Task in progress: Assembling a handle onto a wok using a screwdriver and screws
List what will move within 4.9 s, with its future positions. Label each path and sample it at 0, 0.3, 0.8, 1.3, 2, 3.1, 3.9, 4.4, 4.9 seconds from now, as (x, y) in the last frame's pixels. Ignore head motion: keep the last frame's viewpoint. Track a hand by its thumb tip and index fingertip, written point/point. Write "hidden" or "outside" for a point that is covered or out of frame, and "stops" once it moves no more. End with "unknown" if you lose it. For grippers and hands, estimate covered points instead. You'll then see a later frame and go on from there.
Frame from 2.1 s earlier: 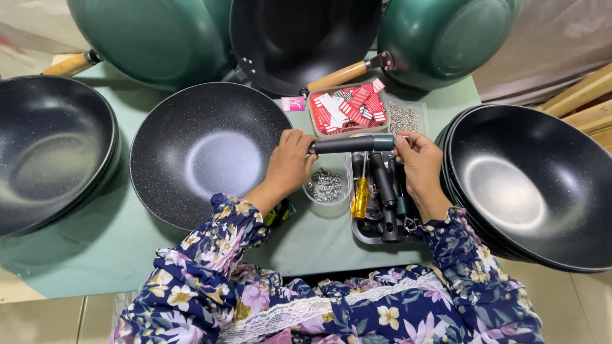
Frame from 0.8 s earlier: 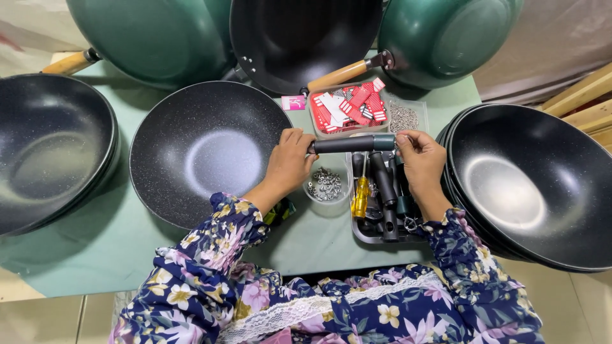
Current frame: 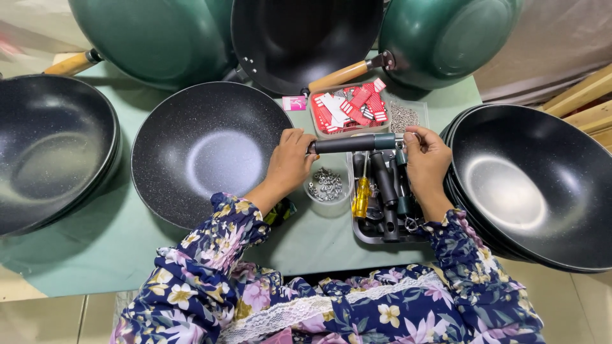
left hand: (316, 156)/(314, 140) (315, 156)/(314, 139) (314, 157)/(313, 140) (313, 157)/(313, 140) (303, 165)/(304, 145) (301, 168)/(305, 148) (294, 168)/(304, 148) (307, 156)/(311, 141) (309, 156)/(312, 145)

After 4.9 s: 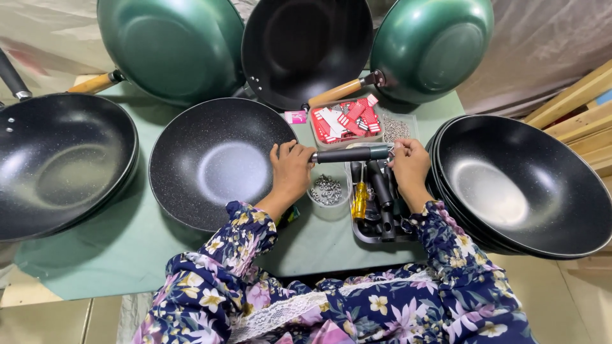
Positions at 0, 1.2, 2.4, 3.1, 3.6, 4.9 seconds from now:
right hand: (399, 145)/(397, 143) (393, 149)/(387, 154) (393, 151)/(390, 143) (397, 149)/(388, 146) (397, 148)/(388, 145) (394, 148)/(386, 152)

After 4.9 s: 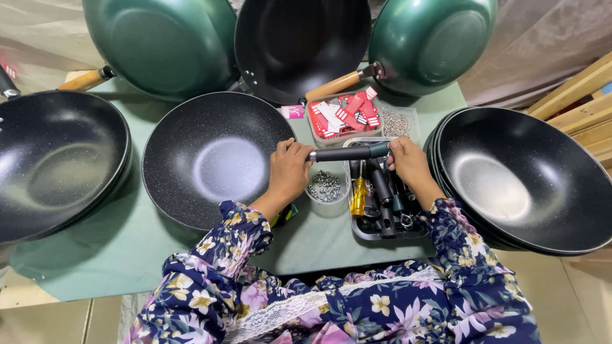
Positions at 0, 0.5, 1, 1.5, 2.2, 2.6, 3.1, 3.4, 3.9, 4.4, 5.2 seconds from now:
right hand: (394, 143)/(387, 147) (394, 146)/(384, 142) (392, 151)/(385, 147) (391, 148)/(390, 145) (392, 148)/(387, 144) (391, 148)/(387, 152) (390, 160)/(389, 146) (393, 152)/(387, 148) stops

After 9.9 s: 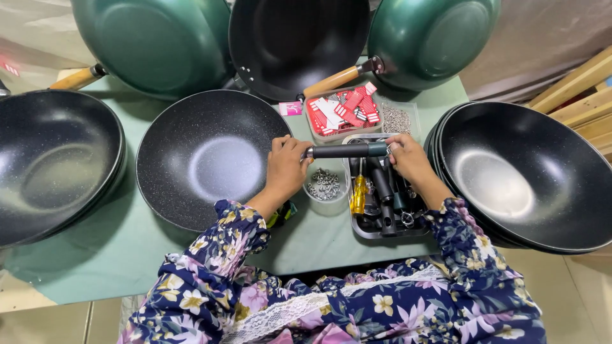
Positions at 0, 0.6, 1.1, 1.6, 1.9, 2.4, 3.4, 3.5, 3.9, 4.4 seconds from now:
right hand: (394, 145)/(386, 142) (391, 150)/(385, 150) (391, 155)/(389, 141) (386, 162)/(384, 144) (391, 158)/(383, 142) (393, 146)/(390, 155) (390, 149)/(386, 151) (390, 146)/(390, 143) (391, 159)/(388, 141) (389, 155)/(383, 151)

